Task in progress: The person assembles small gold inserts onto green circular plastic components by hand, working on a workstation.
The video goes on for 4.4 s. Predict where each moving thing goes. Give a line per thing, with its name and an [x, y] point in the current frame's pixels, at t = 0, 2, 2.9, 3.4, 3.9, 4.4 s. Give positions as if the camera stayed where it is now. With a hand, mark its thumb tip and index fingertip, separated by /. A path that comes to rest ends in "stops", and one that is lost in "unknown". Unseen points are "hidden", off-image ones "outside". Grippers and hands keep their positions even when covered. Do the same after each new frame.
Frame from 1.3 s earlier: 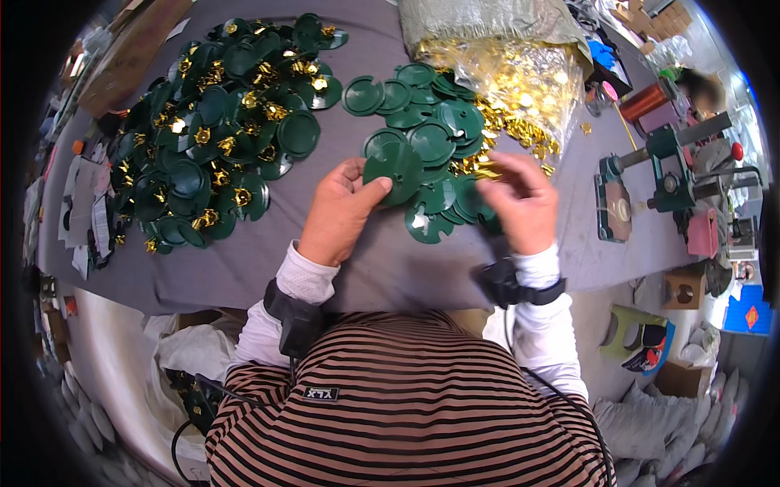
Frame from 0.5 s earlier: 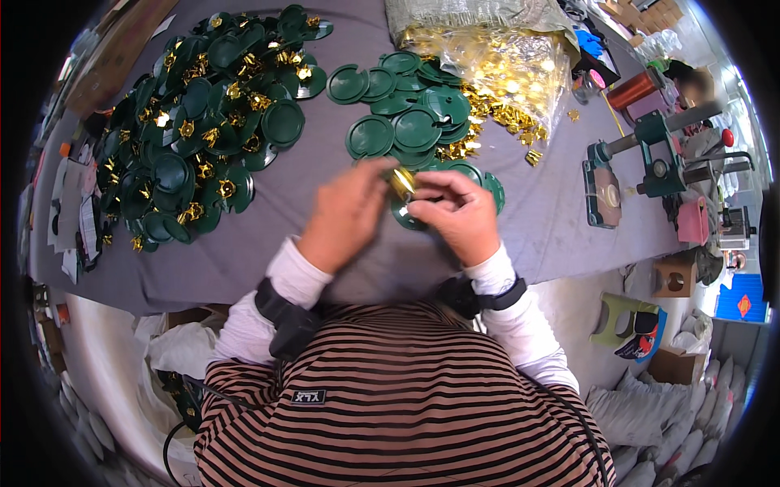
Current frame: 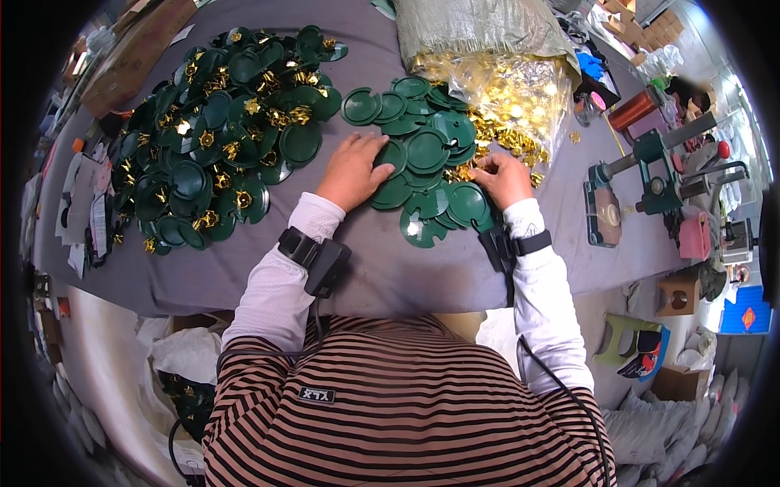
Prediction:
green plastic disc: [388, 158] [330, 98] [343, 82] stops
gold insert: [478, 169] [323, 103] [356, 87] stops
green plastic disc: hidden hidden [349, 155] [350, 170] [361, 168] [395, 181]
gold insert: hidden [535, 180] [535, 180] [535, 180] [537, 177] [460, 185]
left hand: [389, 166]/[384, 140] [315, 109]/[322, 89] [435, 143]/[421, 118] [355, 184]/[350, 155] [361, 191]/[356, 178] [384, 191]/[376, 181]
right hand: [472, 174]/[482, 166] [519, 256]/[522, 246] [518, 254]/[522, 247] [537, 207]/[540, 192] [532, 179]/[539, 169] [462, 193]/[471, 173]

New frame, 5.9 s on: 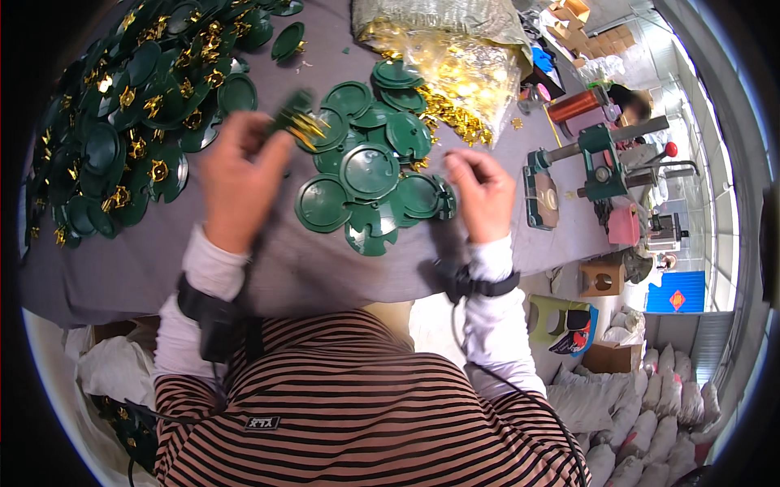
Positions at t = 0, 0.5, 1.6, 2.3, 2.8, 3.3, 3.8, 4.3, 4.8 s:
green plastic disc: [290, 114] [227, 60] [227, 60] [227, 60] [227, 60] hidden hidden hidden hidden
green plastic disc: [349, 101] [360, 98] [330, 136] [367, 185] [325, 150] hidden hidden hidden hidden
gold insert: hidden [466, 143] [503, 164] [386, 196] [348, 159] hidden hidden hidden hidden
green plastic disc: hidden hidden hidden [300, 147] [300, 147] [304, 143] [347, 159] [357, 179] [243, 24]
gold insert: hidden hidden hidden hidden hidden [448, 140] [379, 168] [374, 178] [265, 35]
left hand: [282, 136]/[269, 124] [363, 87]/[364, 70] [317, 125]/[315, 118] [369, 201]/[357, 185] [319, 160]/[309, 144] [313, 167]/[310, 136] [336, 162]/[336, 150] [352, 192]/[349, 172] [246, 43]/[243, 34]
right hand: [442, 164]/[445, 154] [455, 151]/[463, 146] [491, 167]/[501, 156] [386, 203]/[395, 181] [412, 182]/[419, 161] [442, 146]/[451, 132] [384, 182]/[392, 158] [374, 192]/[381, 171] [460, 156]/[463, 146]

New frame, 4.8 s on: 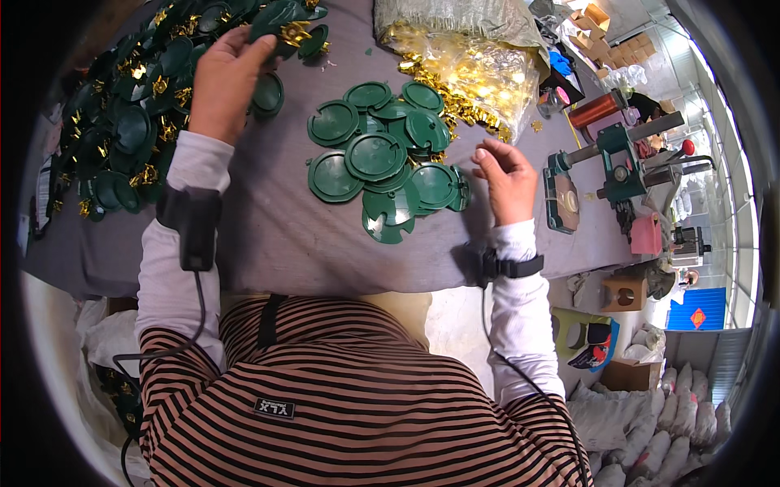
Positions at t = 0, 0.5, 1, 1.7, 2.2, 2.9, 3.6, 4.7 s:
green plastic disc: [335, 175] [369, 127] [388, 166] [251, 53] [251, 53] [251, 53] hidden hidden
gold insert: hidden [386, 140] [396, 179] hidden hidden hidden hidden hidden
green plastic disc: [333, 123] [333, 123] [333, 123] [346, 118] [359, 115] [391, 146] hidden [242, 143]
gold insert: hidden hidden hidden [473, 117] [444, 133] [407, 155] hidden [240, 133]
gold insert: hidden hidden hidden hidden hidden hidden [492, 127] [422, 163]
left hand: [278, 39]/[274, 32] [362, 139]/[363, 124] [376, 187]/[379, 166] [340, 144]/[338, 120] [351, 130]/[349, 123] [386, 166]/[385, 153] [308, 67]/[296, 31] [397, 181]/[392, 164]
right hand: [479, 153]/[482, 144] [390, 165]/[397, 131] [395, 187]/[400, 173] [470, 126]/[471, 120] [448, 145]/[455, 128] [404, 168]/[416, 161] [498, 136]/[501, 128] [423, 180]/[431, 164]

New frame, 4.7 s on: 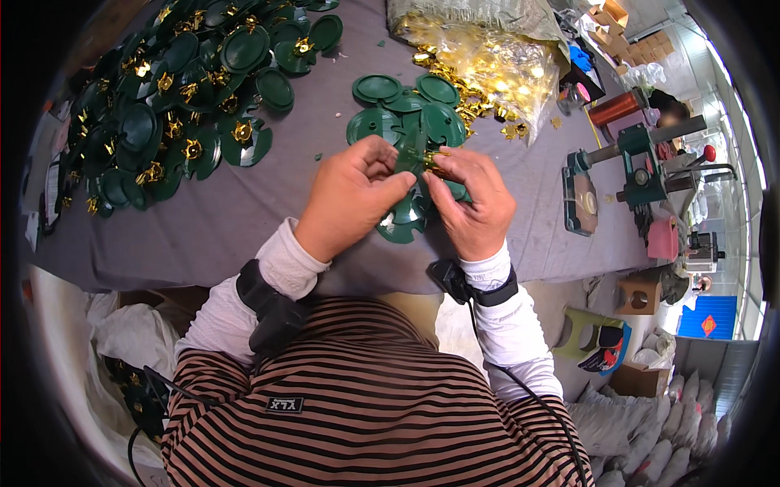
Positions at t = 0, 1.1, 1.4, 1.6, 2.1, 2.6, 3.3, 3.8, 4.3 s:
green plastic disc: hidden [349, 179] [351, 149] [389, 166] [405, 188] [322, 61] hidden hidden hidden
gold insert: hidden [505, 120] [496, 139] [420, 181] [418, 202] [340, 81] hidden hidden hidden
green plastic disc: hidden hidden hidden hidden hidden [386, 152] [377, 158] [353, 149] [363, 148]
left hand: [405, 179]/[400, 160] [342, 203]/[342, 172] [344, 172]/[342, 162] [378, 175]/[383, 166] [390, 206]/[396, 186] [320, 92]/[312, 70] [379, 157]/[380, 123] [370, 146]/[357, 116] [370, 151]/[363, 130]
right hand: [432, 178]/[441, 161] [505, 135]/[511, 123] [498, 146]/[498, 130] [436, 187]/[433, 173] [424, 204]/[420, 193] [465, 163]/[463, 149] [513, 138]/[521, 135] [519, 129]/[525, 128] [510, 145]/[518, 132]

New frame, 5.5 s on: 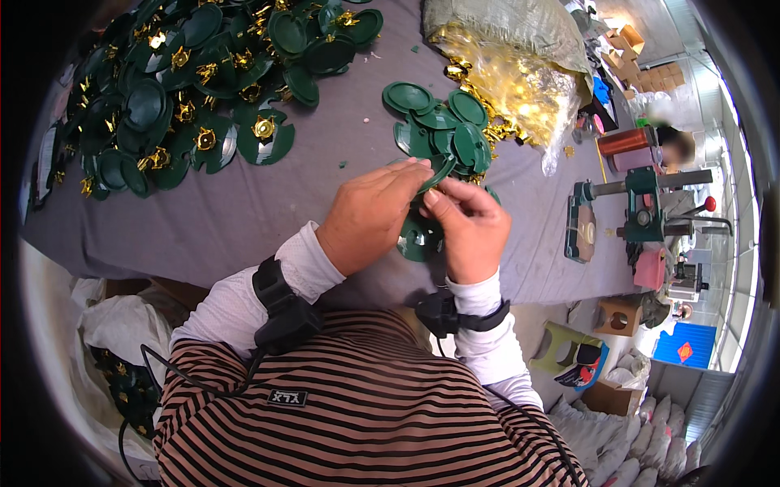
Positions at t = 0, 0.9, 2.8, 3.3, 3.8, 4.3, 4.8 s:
green plastic disc: hidden [469, 107] [469, 107] [445, 120] [413, 140] [381, 135] [394, 148]
handful of gold inserts: hidden hidden hidden [486, 147] [531, 161] [512, 174] [449, 196]
left hand: [409, 190]/[429, 168] [417, 109]/[431, 76] [453, 116]/[456, 93] [473, 121]/[485, 108] [393, 110]/[418, 101] [356, 96]/[400, 86] [378, 112]/[422, 116]
right hand: [434, 196]/[438, 179] [511, 138]/[519, 131] [482, 124]/[489, 109] [488, 153]/[488, 137] [534, 147]/[532, 145] [529, 166]/[520, 151] [422, 173]/[425, 157]

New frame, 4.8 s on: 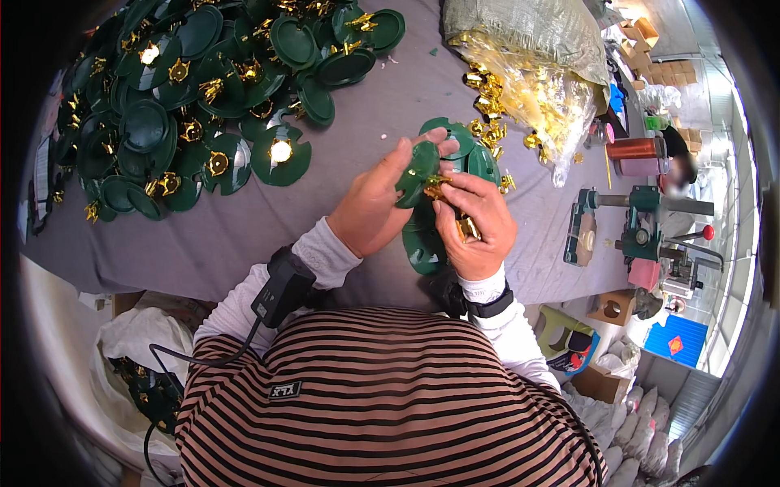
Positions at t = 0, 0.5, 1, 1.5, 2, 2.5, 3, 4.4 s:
green plastic disc: [417, 174] [421, 177] [419, 171] [435, 189] [400, 141] [372, 107] stops
gold insert: [434, 187] [441, 188] [443, 182] [454, 192] [404, 151] [354, 114] stops
handful of gold inserts: [468, 228] [469, 226] [477, 215] [478, 216] [508, 244] [510, 244] [496, 217] [477, 228]
green plastic disc: hidden hidden hidden hidden [457, 147] [449, 149] [440, 175] [476, 182]
left hand: [403, 141]/[445, 138] [403, 150]/[438, 135] [401, 152]/[434, 128] [444, 208]/[451, 140] [416, 68]/[411, 16] [443, 149]/[447, 112] [450, 184]/[433, 150] [452, 206]/[463, 187]
right hand: [443, 200]/[448, 190] [443, 197]/[453, 188] [439, 196]/[455, 181] [443, 201]/[457, 187] [524, 219]/[510, 210] [512, 236]/[516, 206] [474, 209]/[497, 175] [488, 191]/[480, 185]

